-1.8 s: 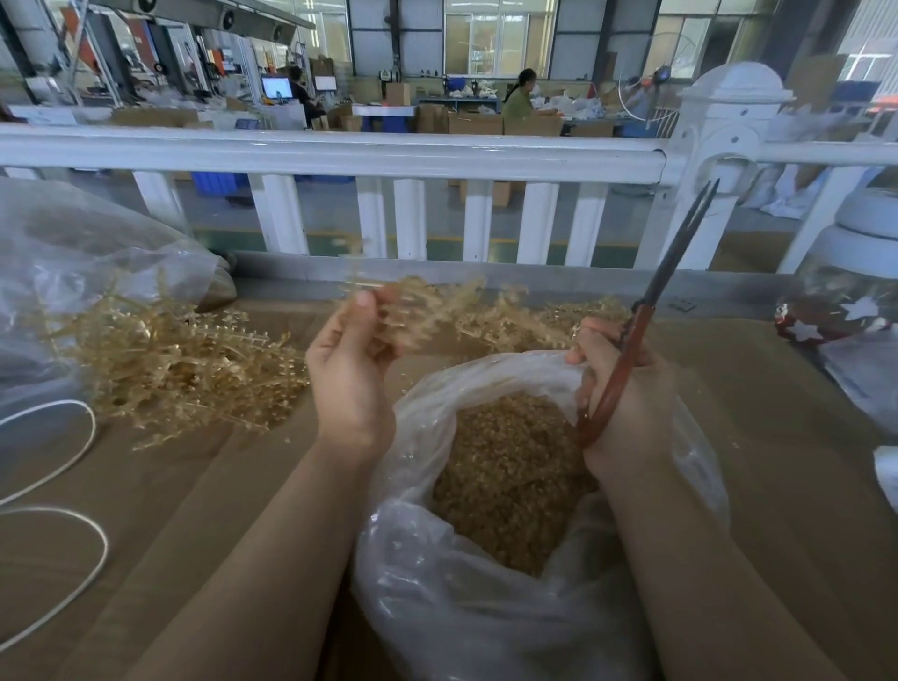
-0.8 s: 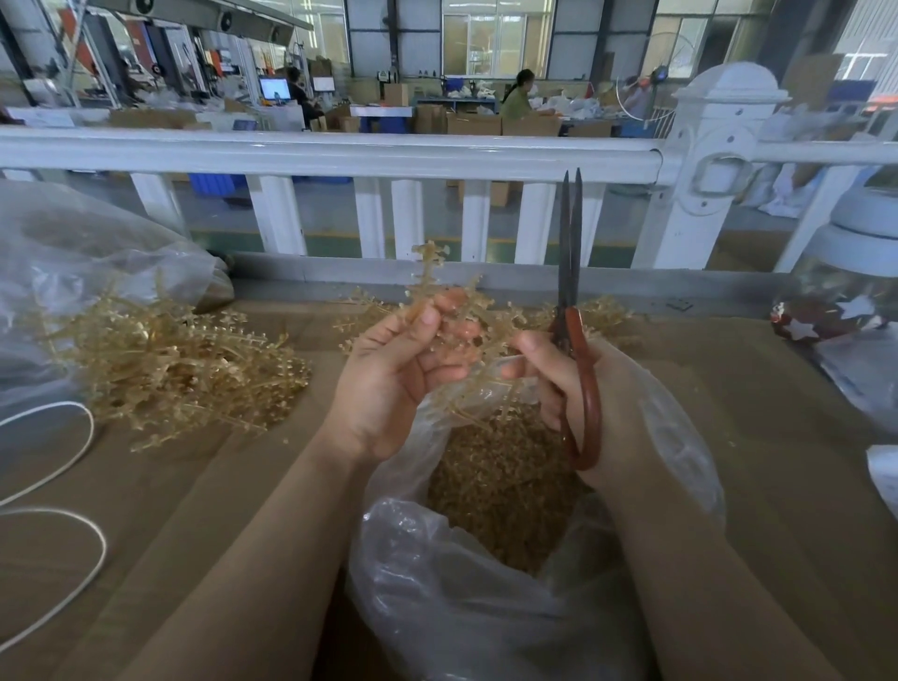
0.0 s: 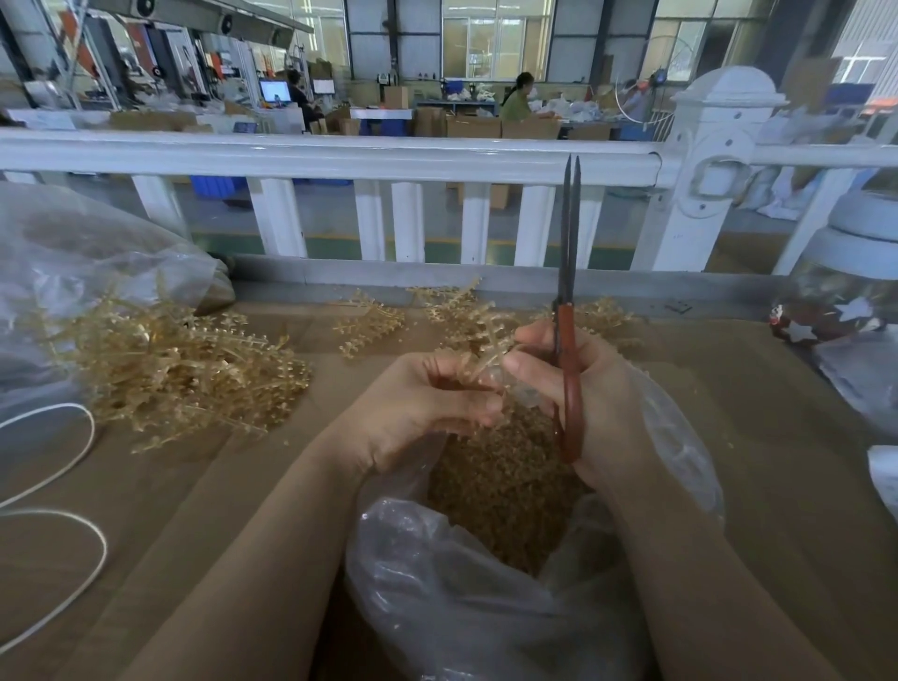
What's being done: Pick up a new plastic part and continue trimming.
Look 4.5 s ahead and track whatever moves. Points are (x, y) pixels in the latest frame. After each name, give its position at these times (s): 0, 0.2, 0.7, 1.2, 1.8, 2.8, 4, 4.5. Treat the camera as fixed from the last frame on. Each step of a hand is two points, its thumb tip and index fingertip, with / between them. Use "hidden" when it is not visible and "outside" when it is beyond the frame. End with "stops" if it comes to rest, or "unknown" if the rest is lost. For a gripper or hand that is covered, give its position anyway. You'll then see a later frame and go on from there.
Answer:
red-handled scissors: (565, 309) (566, 309) (558, 308) (541, 320) (498, 363) stops
gold plastic leaf sprig: (484, 368) (480, 351) (478, 350) (466, 340) (434, 343) (442, 343) (446, 357) (440, 357)
left hand: (502, 407)/(500, 397) (484, 375)/(487, 366) (504, 384)/(500, 367) (474, 344)/(472, 349) (441, 327)/(441, 353) (432, 341)/(429, 362) (447, 353)/(447, 346) (430, 335)/(440, 332)
right hand: (508, 362)/(515, 341) (509, 357)/(514, 340) (502, 366)/(512, 343) (494, 356)/(510, 349) (464, 402)/(498, 376) (459, 409)/(491, 381) (462, 409)/(492, 379) (461, 405)/(498, 385)

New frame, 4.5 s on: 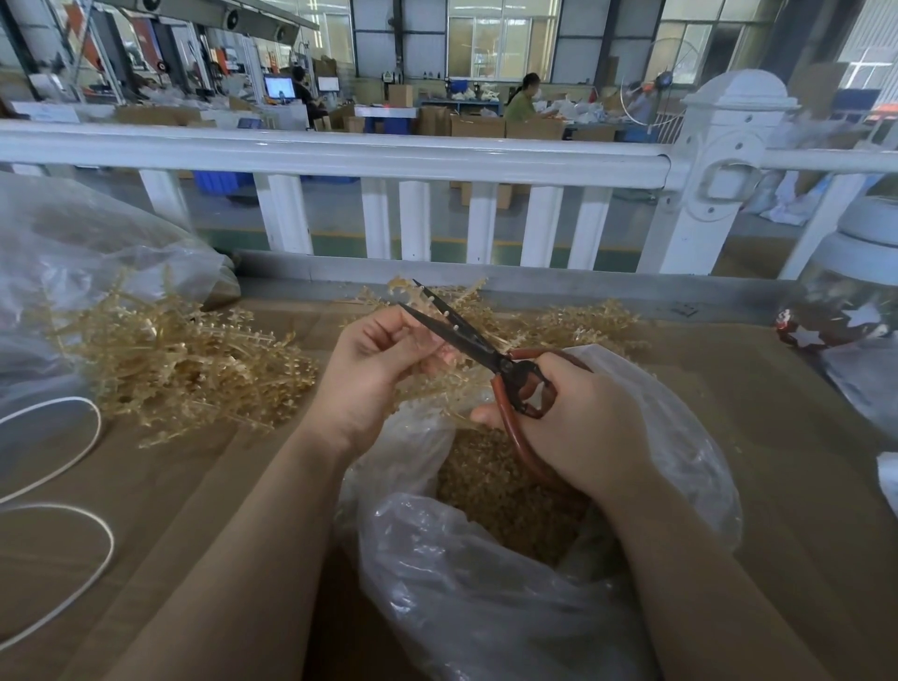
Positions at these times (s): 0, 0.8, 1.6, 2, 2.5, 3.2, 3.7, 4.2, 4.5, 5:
gold plastic leaf sprig: (449, 358) (447, 367) (449, 371) (449, 373) (450, 374) (447, 377) (450, 379) (451, 381) (453, 384) (461, 378)
left hand: (439, 335)/(449, 332) (455, 344)/(457, 338) (456, 347)/(463, 343) (453, 343)/(453, 333) (447, 335)/(455, 349) (432, 332)/(448, 339) (441, 338)/(460, 344) (447, 341)/(467, 348) (452, 348)/(475, 346) (449, 340)/(465, 352)

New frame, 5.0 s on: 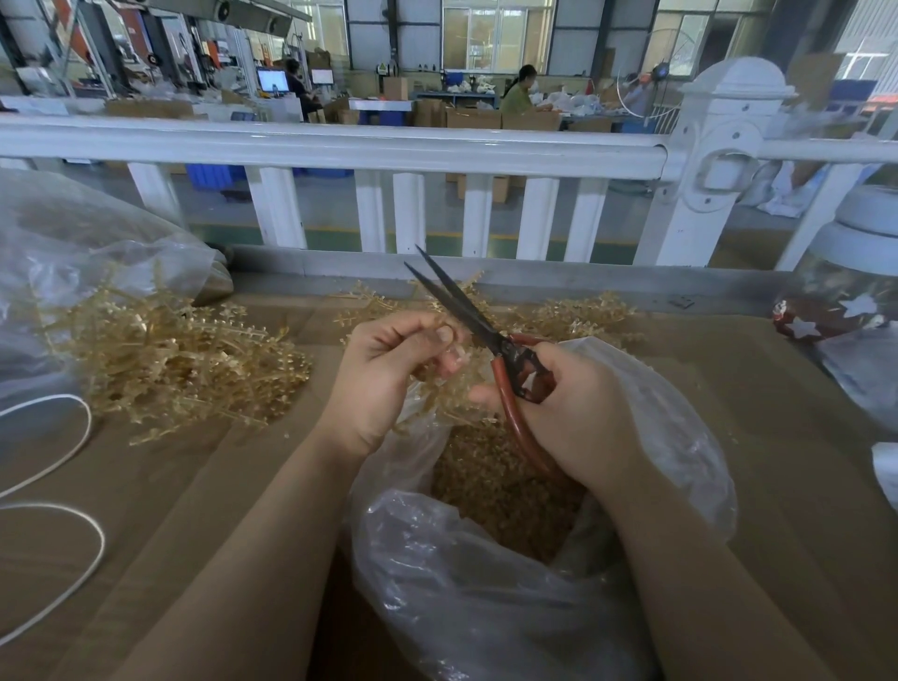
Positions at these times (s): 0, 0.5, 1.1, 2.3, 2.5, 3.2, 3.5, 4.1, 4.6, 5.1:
red-handled scissors: (505, 348) (546, 318) (566, 307) (501, 352) stops
gold plastic leaf sprig: (456, 372) (490, 363) (501, 349) (446, 330) (446, 330) (446, 333) (445, 335) stops
left hand: (444, 333)/(460, 345) (490, 363)/(487, 352) (505, 393)/(484, 385) (442, 327)/(426, 320) (443, 327)/(427, 327) (438, 326)/(416, 314) (446, 333)/(431, 320) (444, 332)/(418, 319) (447, 332)/(440, 316) (435, 319)/(445, 325)
right hand: (471, 391)/(504, 388) (501, 350)/(510, 361) (516, 341)/(521, 349) (461, 392)/(501, 363) (465, 390)/(508, 374) (465, 392)/(511, 383) (468, 392)/(513, 376) (473, 388)/(533, 397) (473, 385)/(522, 386) (471, 390)/(513, 375)

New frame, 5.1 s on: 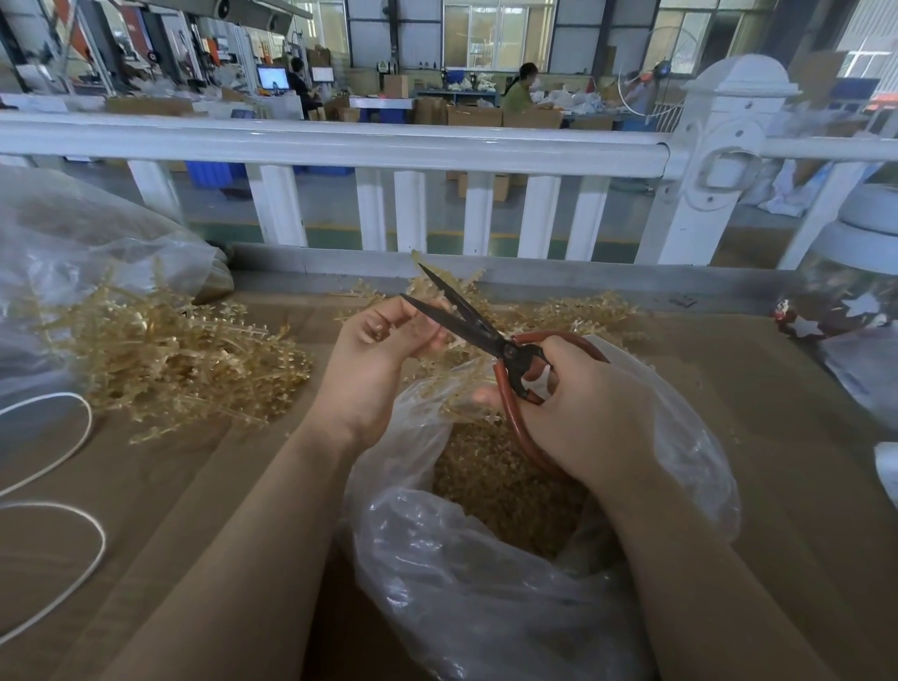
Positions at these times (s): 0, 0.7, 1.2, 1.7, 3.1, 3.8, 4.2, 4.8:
red-handled scissors: (508, 350) (507, 350) (509, 348) (509, 351) (509, 349) (509, 348) (509, 348) (545, 321)
gold plastic leaf sprig: (453, 337) (453, 335) (454, 336) (457, 338) (460, 344) (463, 342) (464, 344) (476, 342)
left hand: (438, 317)/(447, 323) (441, 316)/(447, 317) (446, 322)/(453, 320) (449, 323)/(450, 327) (451, 322)/(457, 329) (453, 320)/(455, 302) (457, 321)/(454, 305) (459, 333)/(456, 315)
right hand: (474, 388)/(516, 374) (475, 383)/(534, 394) (479, 380)/(525, 381) (483, 382)/(535, 398) (476, 386)/(524, 384) (476, 380)/(521, 382) (480, 384)/(518, 383) (508, 345)/(524, 370)

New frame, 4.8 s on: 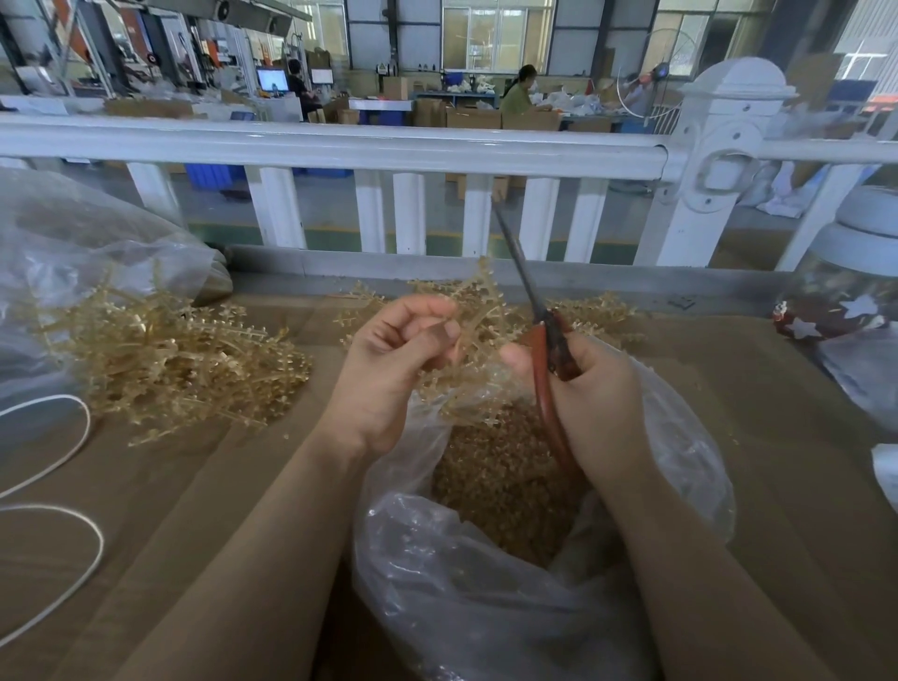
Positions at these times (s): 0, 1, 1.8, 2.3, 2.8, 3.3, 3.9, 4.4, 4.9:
red-handled scissors: (543, 323) (587, 303) (545, 314) (502, 350) stops
gold plastic leaf sprig: (474, 344) (507, 344) (474, 327) (451, 326) (451, 329) (455, 328) (456, 329) (461, 327) (463, 324)
left hand: (457, 335)/(454, 317) (495, 362)/(502, 365) (449, 323)/(458, 319) (438, 321)/(436, 304) (440, 318)/(437, 300) (439, 320)/(441, 298) (449, 327)/(456, 310) (456, 327)/(462, 322) (452, 330)/(462, 326)
right hand: (506, 348)/(523, 372) (530, 338)/(535, 336) (500, 347)/(531, 353) (459, 395)/(512, 367) (464, 389)/(520, 373) (463, 388)/(521, 372) (466, 387)/(532, 382) (469, 387)/(521, 366) (466, 388)/(517, 376)

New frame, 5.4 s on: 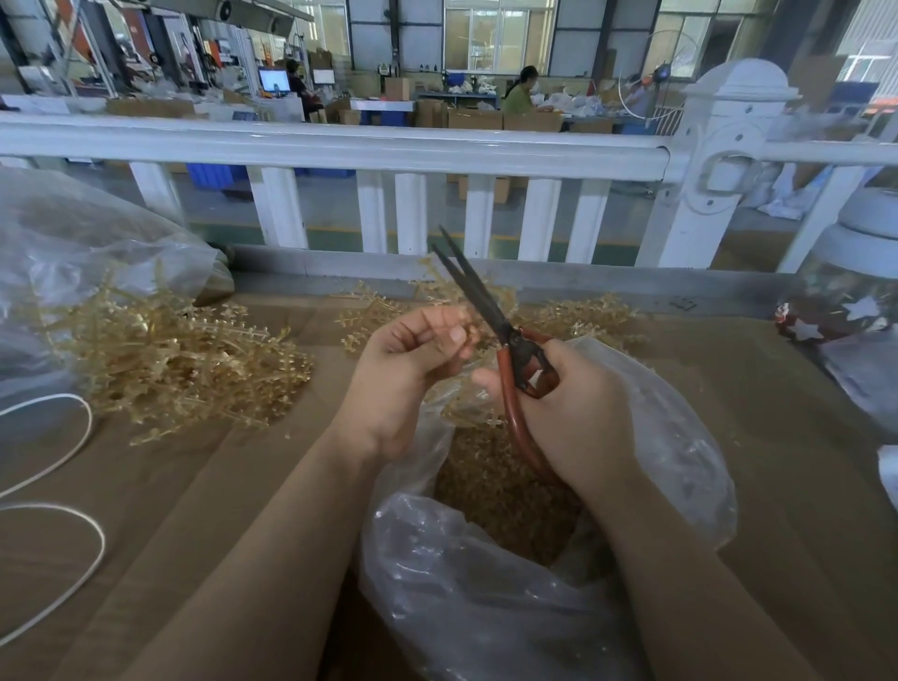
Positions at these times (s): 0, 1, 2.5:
red-handled scissors: (511, 340) (519, 331) (509, 386)
gold plastic leaf sprig: (473, 330) (477, 362) (467, 388)
left hand: (465, 337)/(473, 327) (477, 340)/(477, 346) (466, 351)/(434, 352)
right hand: (477, 372)/(508, 376) (489, 365)/(504, 373) (510, 405)/(536, 405)

